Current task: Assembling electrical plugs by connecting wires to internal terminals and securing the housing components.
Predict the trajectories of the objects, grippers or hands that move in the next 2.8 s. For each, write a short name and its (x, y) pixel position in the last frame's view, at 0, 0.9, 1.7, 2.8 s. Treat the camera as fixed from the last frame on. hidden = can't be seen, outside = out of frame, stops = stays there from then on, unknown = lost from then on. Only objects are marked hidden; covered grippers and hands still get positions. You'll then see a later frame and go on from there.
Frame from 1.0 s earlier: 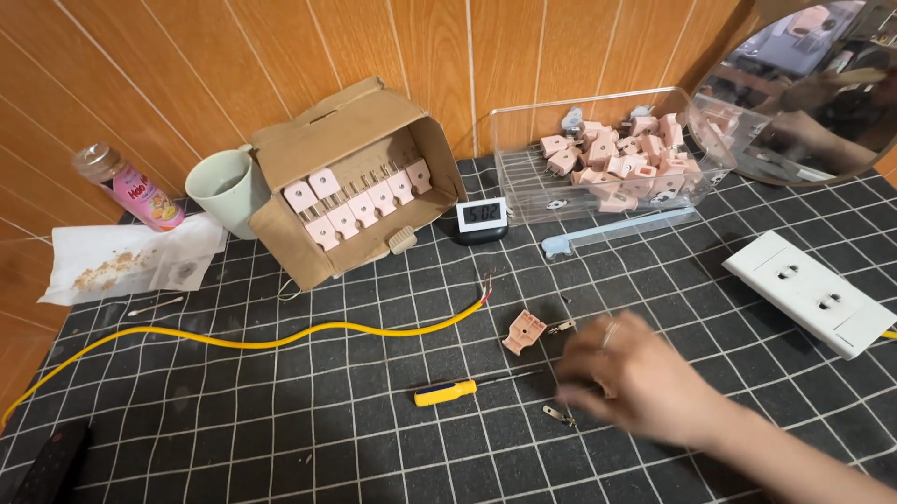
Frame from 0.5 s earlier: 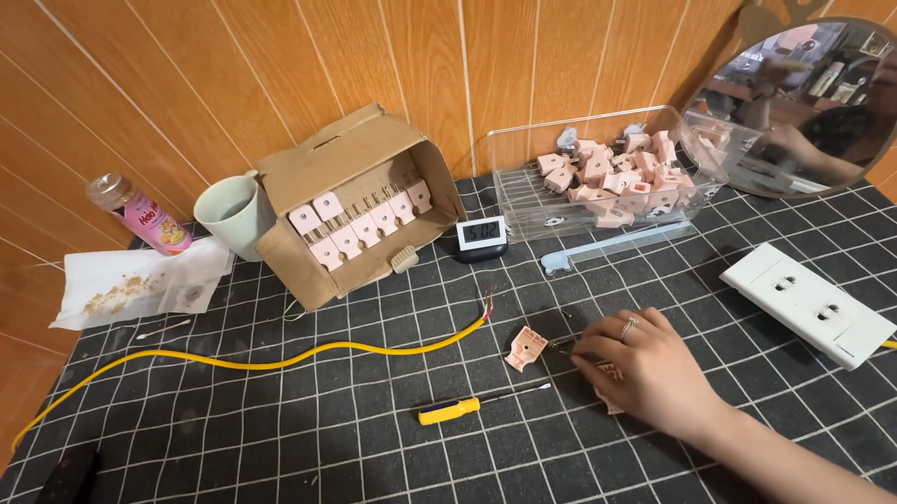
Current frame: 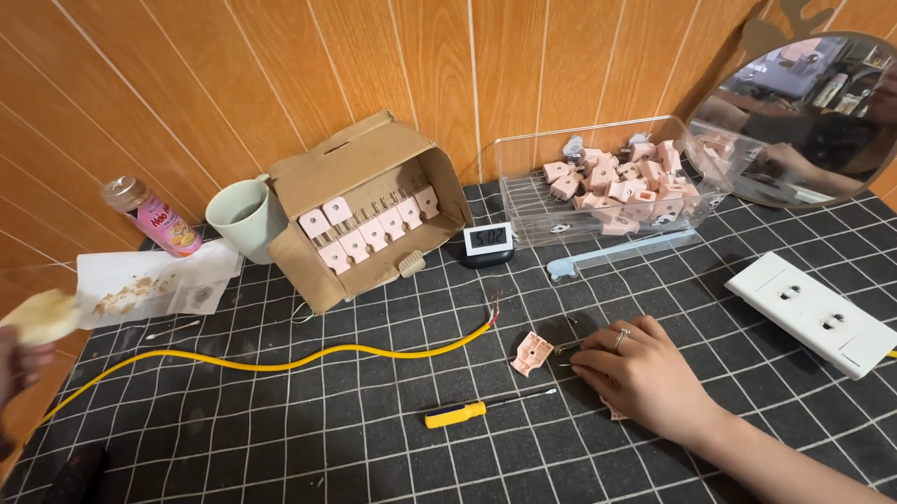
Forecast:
piece of bread: hidden (187, 277) (126, 282) (114, 287)

